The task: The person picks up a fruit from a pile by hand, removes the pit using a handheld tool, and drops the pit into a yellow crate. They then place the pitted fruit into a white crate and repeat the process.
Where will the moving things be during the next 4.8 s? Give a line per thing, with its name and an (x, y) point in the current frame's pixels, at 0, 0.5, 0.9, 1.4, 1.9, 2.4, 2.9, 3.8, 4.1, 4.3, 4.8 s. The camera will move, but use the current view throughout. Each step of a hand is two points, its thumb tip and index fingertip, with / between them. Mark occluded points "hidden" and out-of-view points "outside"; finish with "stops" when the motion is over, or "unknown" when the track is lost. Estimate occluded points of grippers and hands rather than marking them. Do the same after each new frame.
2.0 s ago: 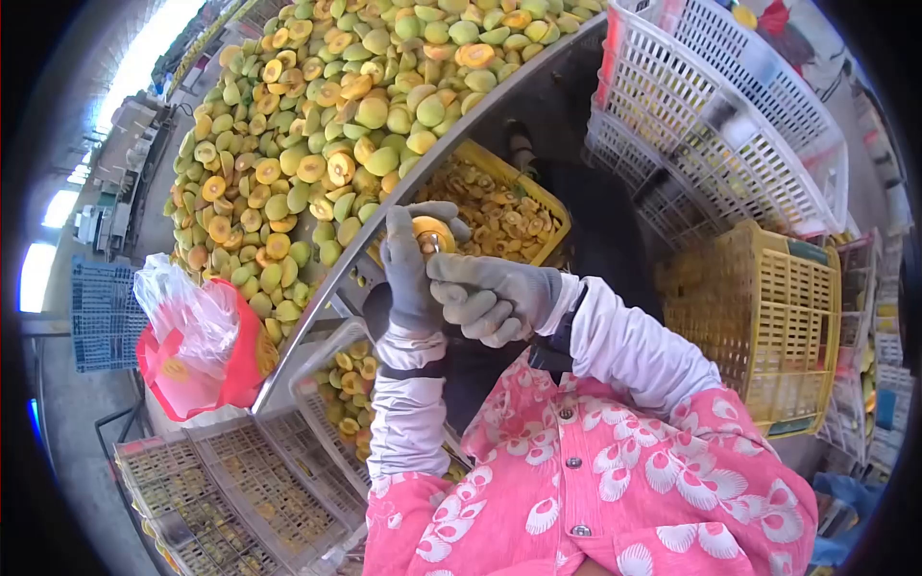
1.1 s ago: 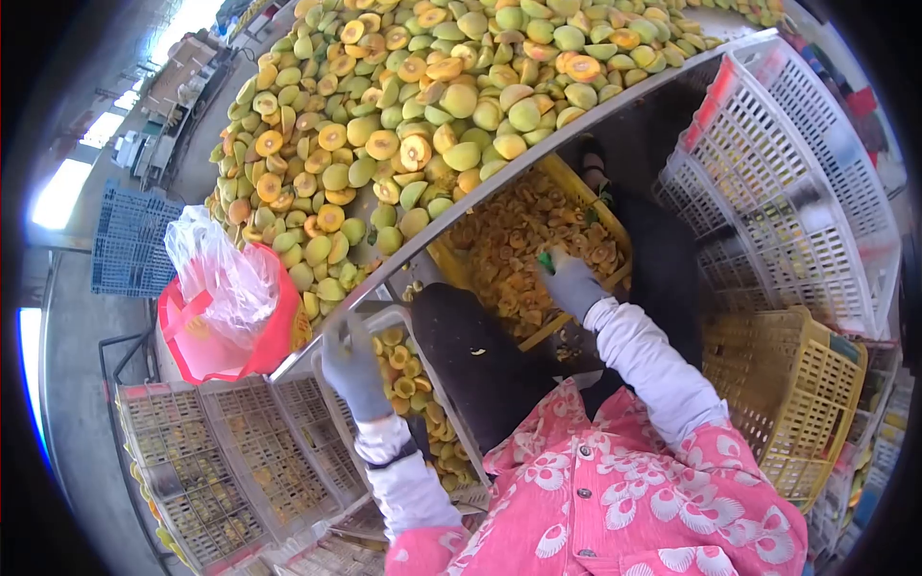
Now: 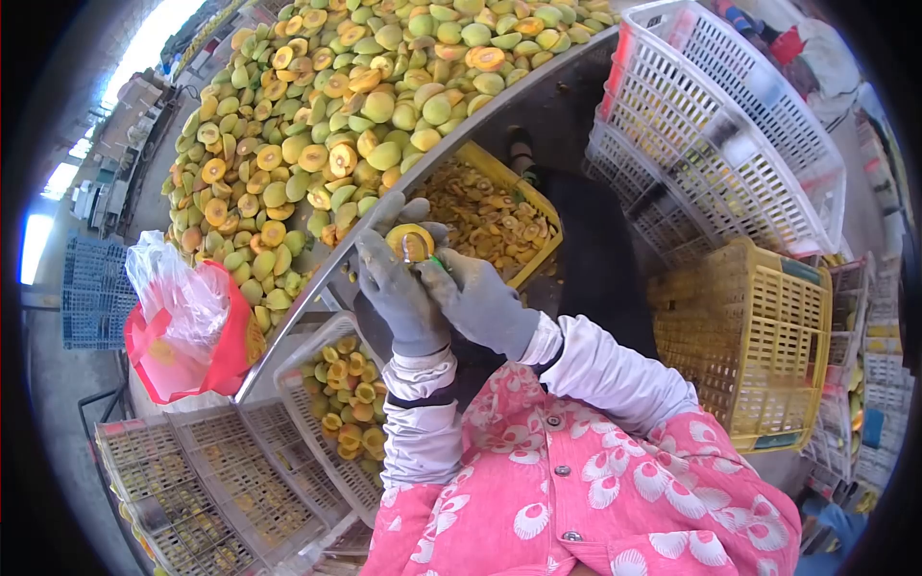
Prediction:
green-handled pitting tool: (429, 261) (460, 286) (483, 235) (496, 245) (421, 244) (444, 282) (449, 278) (477, 221) (509, 270) (517, 269) (453, 228)
yellow-green peach half: (409, 243) (448, 241) (358, 301) hidden hidden hidden hidden hidden hidden hidden hidden
pale green peach half: hidden hidden hidden hidden (390, 222) (430, 261) (443, 240) hidden hidden hidden hidden
yellow peach half: hidden hidden hidden hidden hidden hidden hidden hidden hidden (369, 151) (416, 242)
left hand: (356, 234)/(396, 199) (430, 213)/(462, 221) (338, 281)/(355, 274) (350, 185)/(342, 184) (361, 206)/(393, 195) (375, 228)/(430, 225) (410, 213)/(466, 224) (339, 237)/(339, 229) (398, 146)/(381, 138) (368, 161)/(356, 160) (388, 230)/(409, 206)
right hand: (424, 269)/(425, 270) (454, 253)/(468, 306) (482, 212)/(480, 250) (496, 230)/(489, 257) (411, 254)/(425, 268) (438, 282)/(435, 308) (459, 248)/(472, 312) (470, 218)/(472, 237) (508, 229)/(499, 239) (521, 222)/(505, 236) (434, 230)/(431, 238)

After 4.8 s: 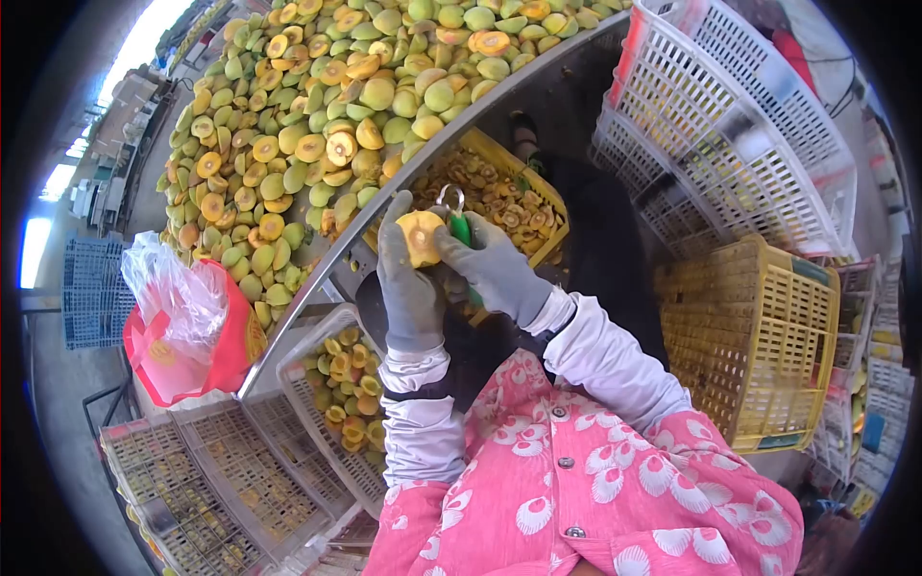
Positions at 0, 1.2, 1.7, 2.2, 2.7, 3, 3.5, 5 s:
green-handled pitting tool: (458, 223) (439, 313) (439, 303) (433, 267) (444, 227) (469, 223) (490, 238) (433, 293)
yellow peach half: (419, 238) (425, 295) (438, 281) (429, 238) (416, 234) (409, 271) hidden hidden
left hand: (389, 227)/(411, 200) (387, 272)/(428, 251) (417, 243)/(460, 258) (390, 221)/(436, 216) (377, 214)/(391, 205) (385, 254)/(389, 257) (300, 203)/(284, 186) (385, 261)/(410, 229)
right hand: (438, 226)/(435, 234) (419, 321)/(432, 350) (439, 295)/(467, 344) (431, 271)/(463, 305) (444, 246)/(457, 230) (473, 231)/(481, 226) (476, 238)/(489, 234) (420, 311)/(437, 336)

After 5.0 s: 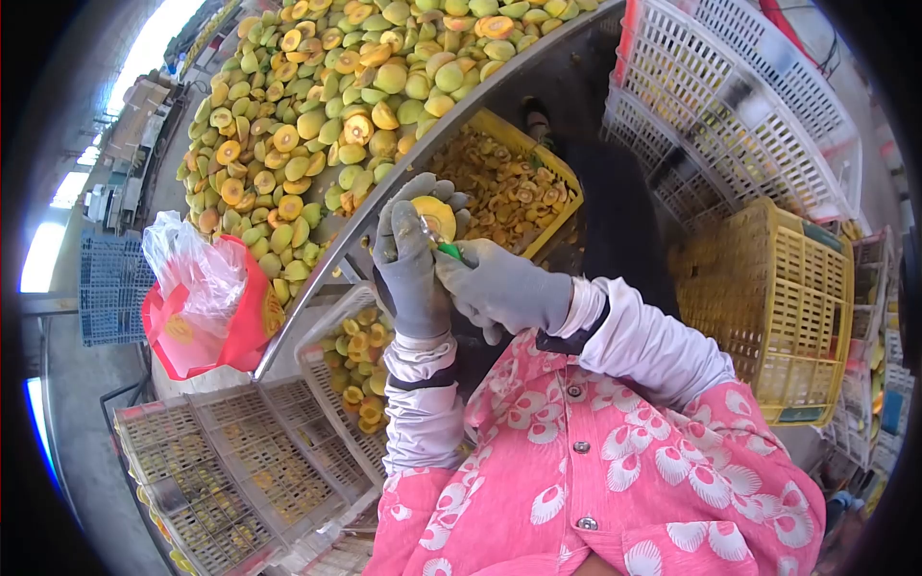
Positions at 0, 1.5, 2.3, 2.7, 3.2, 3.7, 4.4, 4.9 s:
green-handled pitting tool: (445, 246) (503, 203) (442, 235) (456, 257) (461, 261) (469, 193) (505, 197) (526, 207)
deep orange peach half: hidden (364, 130) (417, 213) (439, 231) (465, 237) (425, 210) (381, 308) hidden
peach pit with orange flesh: hidden hidden (418, 222) (434, 242) (447, 203) (457, 177) (499, 187) hidden
left hand: (398, 207)/(422, 183) (363, 141)/(341, 130) (366, 213)/(409, 179) (383, 206)/(429, 195) (437, 186)/(474, 216) (381, 193)/(414, 188) (375, 298)/(365, 288) (327, 143)/(309, 145)
right hand: (432, 262)/(449, 289) (491, 204)/(493, 213) (436, 246)/(447, 228) (440, 270)/(454, 292) (462, 258)/(480, 297) (455, 196)/(470, 219) (498, 199)/(512, 198) (510, 210)/(519, 212)

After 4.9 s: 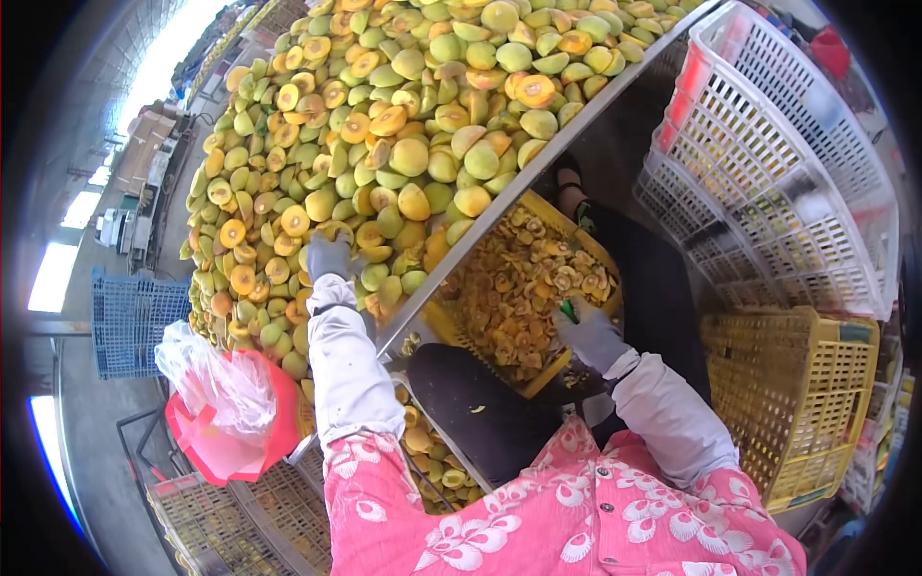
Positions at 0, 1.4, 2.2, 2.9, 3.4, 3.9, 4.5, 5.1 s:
green-handled pitting tool: (568, 310) (517, 462) (532, 419) (521, 335) (508, 334) (530, 320) (542, 321) (559, 325)
yellow peach half: (334, 233) (520, 468) (526, 375) (483, 313) (487, 326) (475, 341) (397, 458) hidden
left hand: (343, 230)/(322, 229) (491, 449)/(542, 429) (495, 338)/(538, 363) (468, 310)/(477, 292) (490, 326)/(480, 293) (453, 339)/(463, 313) (411, 447)/(405, 448) (360, 305)/(353, 275)
right hand: (552, 317)/(559, 313) (506, 478)/(500, 476) (526, 402)/(542, 440) (525, 352)/(530, 335) (509, 347)/(521, 335) (531, 332)/(545, 319) (540, 325)/(551, 316) (551, 335)/(561, 326)

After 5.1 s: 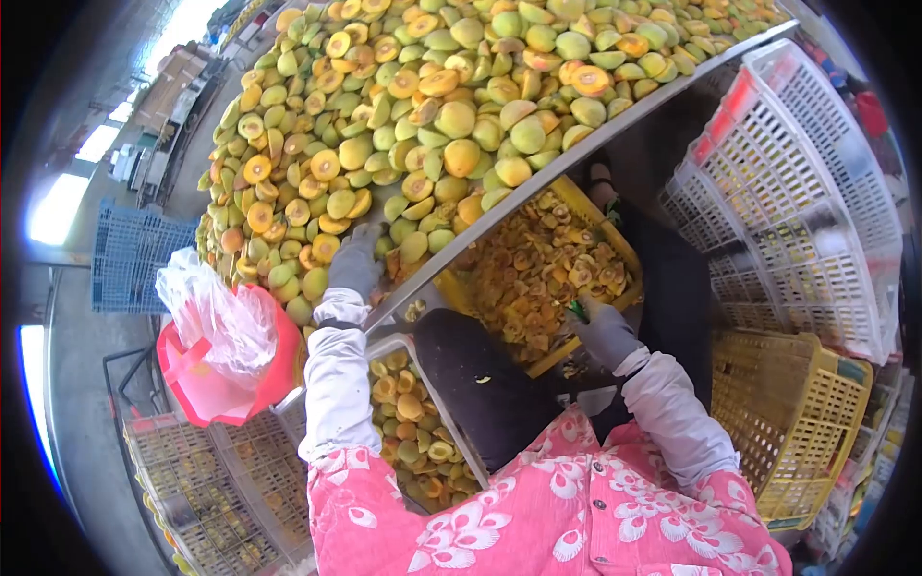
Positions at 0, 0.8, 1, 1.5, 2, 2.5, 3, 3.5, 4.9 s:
green-handled pitting tool: (576, 308) (514, 351) (518, 372) (508, 405) hidden hidden hidden hidden (548, 301)
yellow-green peach half: hidden (486, 334) (495, 367) (495, 417) (524, 372) hidden hidden hidden (514, 301)
left hand: (379, 258)/(378, 227) (430, 329)/(487, 287) (435, 373)/(496, 311) (444, 418)/(510, 366) (506, 329)/(535, 354) (572, 289)/(578, 329) (581, 274)/(591, 318) (588, 278)/(595, 318) (474, 278)/(520, 273)
right hand: (568, 317)/(577, 310) (501, 370)/(514, 358) (506, 392)/(511, 375) (496, 423)/(482, 402) (516, 387)/(505, 422) (572, 364)/(557, 411) (580, 350)/(581, 391) (580, 346)/(583, 386) (541, 315)/(558, 307)

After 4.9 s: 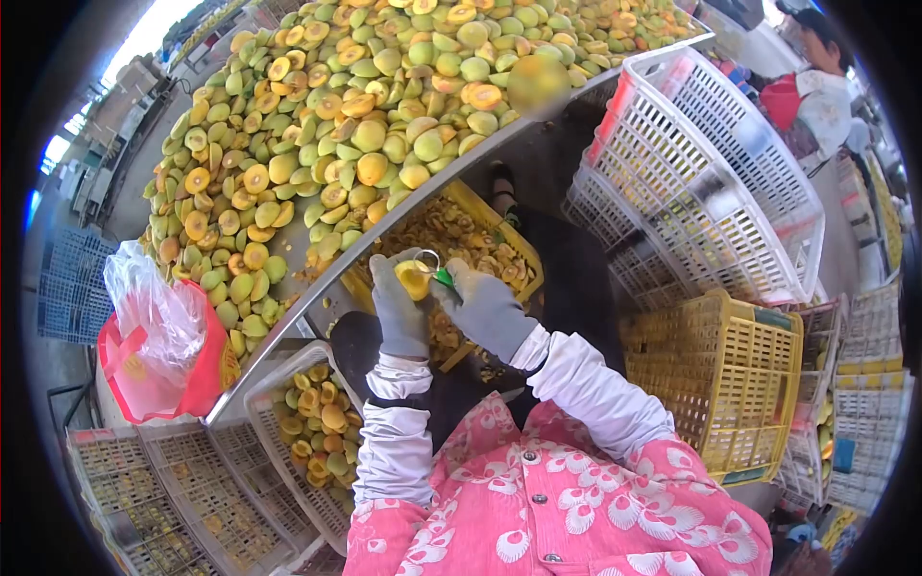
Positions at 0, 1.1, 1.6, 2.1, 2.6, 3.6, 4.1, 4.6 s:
green-handled pitting tool: (442, 275) (478, 290) (428, 302) (432, 310) (438, 303) (452, 291) (474, 278) (482, 343)
orange peach half: hidden hidden (405, 277) (418, 288) (435, 282) (379, 305) hidden hidden
golden peach half: (372, 168) (372, 168) (372, 168) (372, 168) (372, 168) (372, 168) (372, 168) (355, 179)
left hand: (376, 256)/(417, 254) (327, 228)/(322, 228) (365, 262)/(409, 245) (383, 276)/(413, 248) (406, 268)/(433, 240) (367, 291)/(380, 291) (374, 200)/(362, 175) (365, 178)/(349, 168)
right hand: (436, 287)/(453, 282) (470, 296)/(479, 294) (419, 308)/(420, 321) (428, 316)/(421, 330) (438, 315)/(426, 324) (452, 271)/(448, 304) (457, 275)/(457, 293) (477, 315)/(470, 332)

